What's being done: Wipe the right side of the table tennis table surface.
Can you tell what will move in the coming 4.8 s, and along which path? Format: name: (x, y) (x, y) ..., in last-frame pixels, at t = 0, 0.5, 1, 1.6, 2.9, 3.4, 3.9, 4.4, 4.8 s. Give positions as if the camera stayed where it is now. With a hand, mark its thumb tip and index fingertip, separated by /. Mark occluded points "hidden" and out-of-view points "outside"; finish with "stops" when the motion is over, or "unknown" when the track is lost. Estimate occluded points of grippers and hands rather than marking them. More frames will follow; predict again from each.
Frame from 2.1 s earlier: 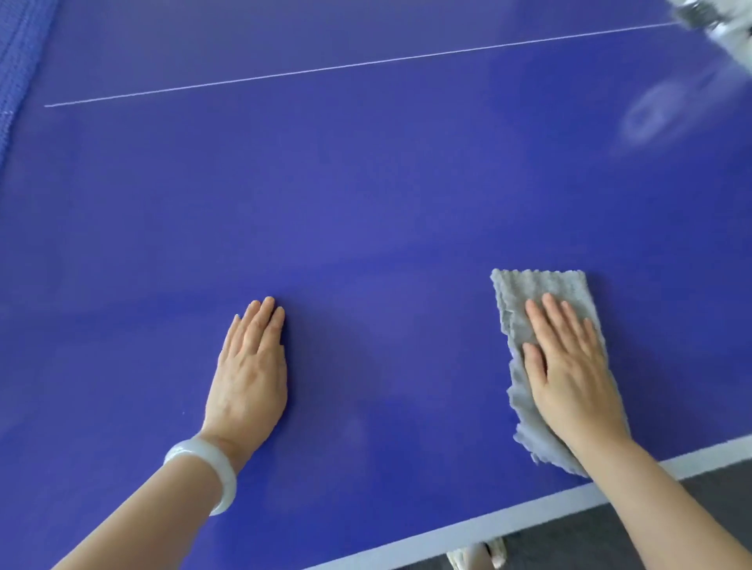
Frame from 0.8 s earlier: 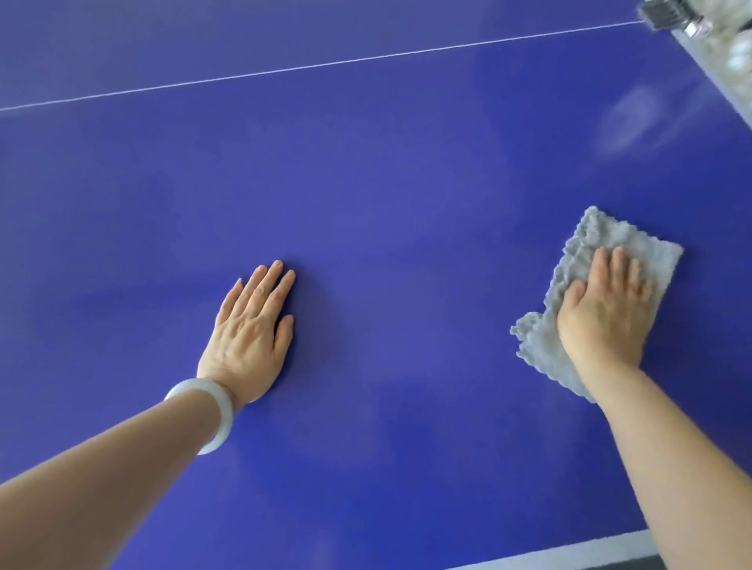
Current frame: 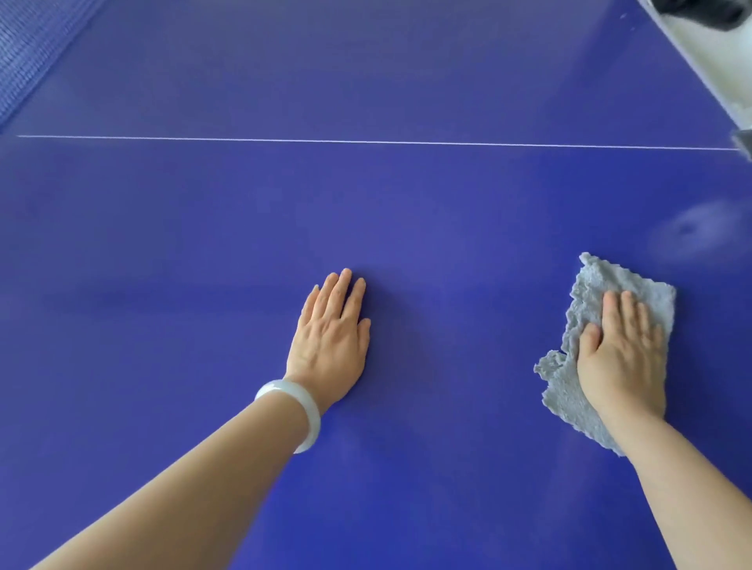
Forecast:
gray cleaning cloth: (609, 350) (387, 303) (367, 239) (574, 245) (664, 275) (709, 231) outside (724, 380) outside
left hand: (361, 317)/(354, 276) (339, 296)/(324, 254) (346, 289)/(327, 250) (348, 293)/(328, 254) (568, 271)/(554, 235) (566, 259)/(552, 222) (562, 254)/(548, 218) (552, 256)/(542, 222) (681, 466)/(658, 410)
right hand: (600, 326)/(618, 301) (364, 293)/(351, 260) (345, 232)/(342, 199) (560, 232)/(582, 214) (649, 256)/(673, 229) (691, 210)/(713, 190) outside (713, 373)/(703, 330) outside

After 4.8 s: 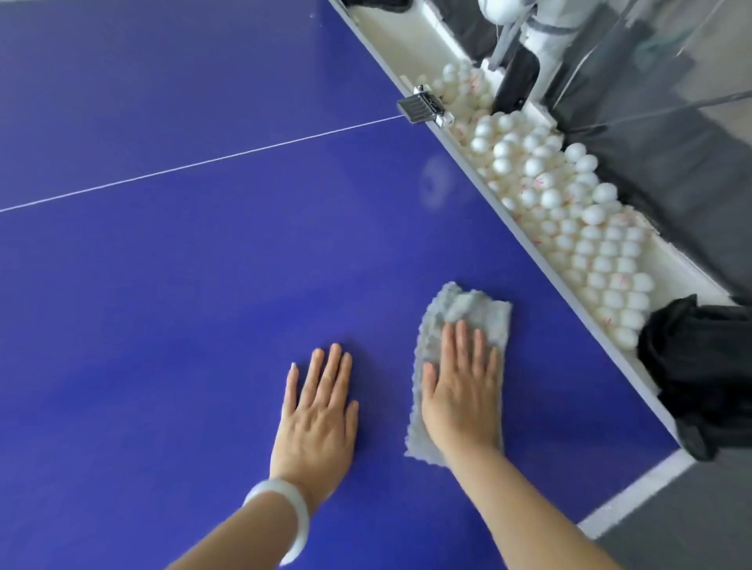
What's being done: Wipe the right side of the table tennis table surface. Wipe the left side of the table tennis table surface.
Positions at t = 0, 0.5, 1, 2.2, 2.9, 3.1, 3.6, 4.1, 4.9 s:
gray cleaning cloth: (458, 374) (604, 402) (414, 495) (225, 447) outside outside outside hidden hidden
left hand: (347, 401)/(339, 360) (357, 430)/(356, 382) (290, 524)/(294, 468) outside/(52, 525) outside/(193, 525) outside outside unknown
right hand: (439, 364)/(462, 330) (584, 391)/(600, 364) (373, 496)/(399, 434) (197, 470)/(192, 415) outside outside outside unknown

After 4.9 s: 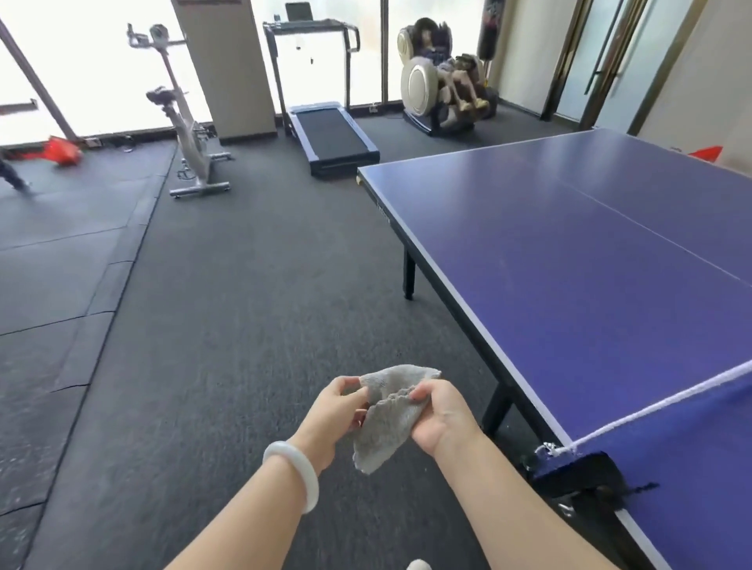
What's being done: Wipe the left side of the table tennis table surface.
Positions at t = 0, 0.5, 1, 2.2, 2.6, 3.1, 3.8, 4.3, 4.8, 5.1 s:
gray cleaning cloth: (388, 411) (418, 291) (522, 290) (594, 372) (588, 377) (585, 389) (585, 389) (564, 384) (557, 393) (583, 421)
left hand: (369, 390)/(370, 386) (407, 286)/(412, 273) (516, 269)/(515, 273) (582, 369)/(587, 365) (579, 373)/(583, 383) (593, 320)/(610, 316) (588, 323)/(608, 317) (592, 318)/(606, 317) stops
right hand: (415, 406)/(401, 381) (433, 311)/(429, 288) (531, 306)/(541, 294) (600, 408)/(595, 395) (601, 414)/(605, 409) (575, 376)/(620, 383) (609, 376)/(643, 389) (576, 372)/(609, 383) (584, 387)/(614, 419) (620, 415)/(646, 453)

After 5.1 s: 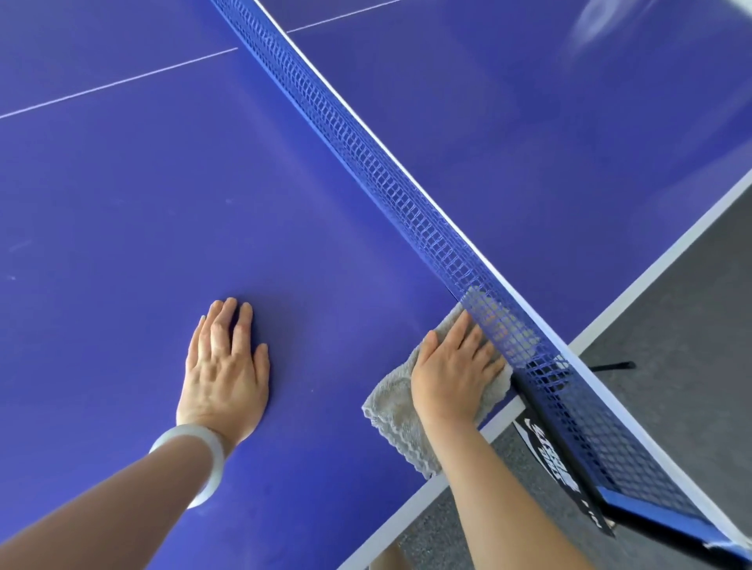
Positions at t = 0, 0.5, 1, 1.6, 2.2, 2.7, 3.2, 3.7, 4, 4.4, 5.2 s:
gray cleaning cloth: (447, 382) (425, 434) (391, 453) (366, 376) (361, 269) (319, 245) (314, 228) (301, 152) (206, 229) (226, 114) (215, 261)
left hand: (259, 345)/(237, 311) (258, 345)/(237, 310) (259, 347)/(238, 312) (196, 342)/(214, 305) (145, 303)/(135, 266) (143, 302)/(133, 270) (145, 304)/(139, 274) (98, 253)/(75, 229) stops
right hand: (432, 336)/(467, 317) (413, 379)/(454, 355) (365, 410)/(399, 370) (339, 351)/(319, 319) (330, 247)/(326, 213) (289, 225)/(276, 194) (283, 208)/(274, 175) (274, 128)/(269, 96) (169, 221)/(145, 192) (183, 90)/(179, 57) (191, 274)/(147, 254)

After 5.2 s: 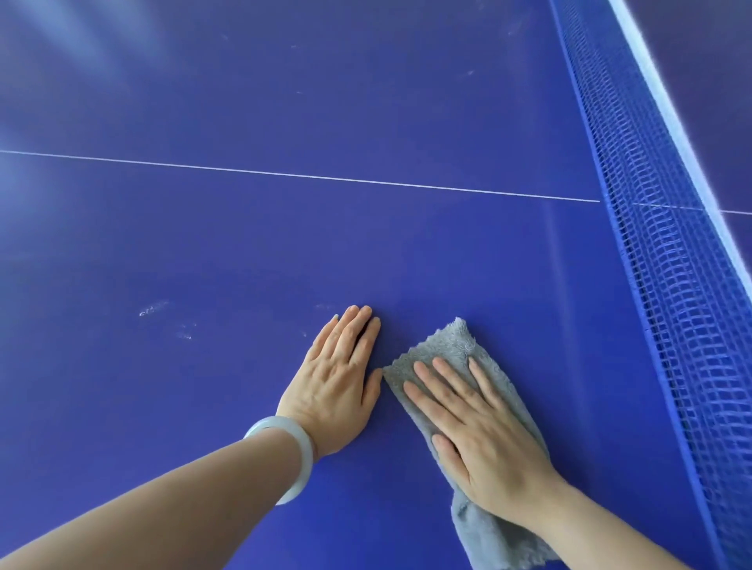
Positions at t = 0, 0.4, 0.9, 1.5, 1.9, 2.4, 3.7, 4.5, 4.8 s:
gray cleaning cloth: (472, 444) (475, 311) (589, 379) (546, 553) (552, 550) (437, 430) outside outside outside
left hand: (379, 364)/(370, 320) (377, 365)/(370, 317) (374, 364)/(370, 316) (372, 362)/(368, 317) (324, 505)/(326, 438) (320, 510)/(323, 439) (316, 499)/(321, 439) outside outside
right hand: (438, 433)/(413, 383) (444, 277)/(447, 240) (563, 332)/(578, 299) (515, 493)/(541, 445) (524, 492)/(545, 440) (401, 397)/(405, 347) outside outside outside

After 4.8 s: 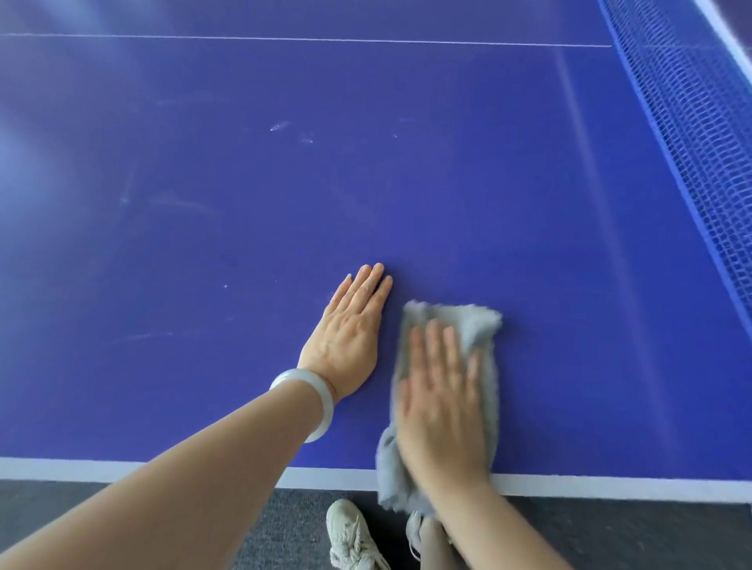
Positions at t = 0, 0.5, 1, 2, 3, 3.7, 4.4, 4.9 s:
gray cleaning cloth: (442, 402) (495, 369) (413, 299) (402, 173) (407, 130) (476, 87) (381, 122) (373, 137)
left hand: (365, 311)/(384, 268) (352, 312)/(379, 267) (391, 282)/(398, 244) (419, 142)/(414, 116) (424, 105)/(422, 77) (498, 63)/(500, 41) (398, 106)/(400, 79) (390, 118)/(381, 91)
right hand: (412, 378)/(426, 332) (478, 335)/(500, 302) (450, 234)/(443, 209) (525, 138)/(548, 115) (520, 113)/(555, 98) (516, 84)/(539, 65) (507, 85)/(536, 70) (465, 147)/(483, 125)

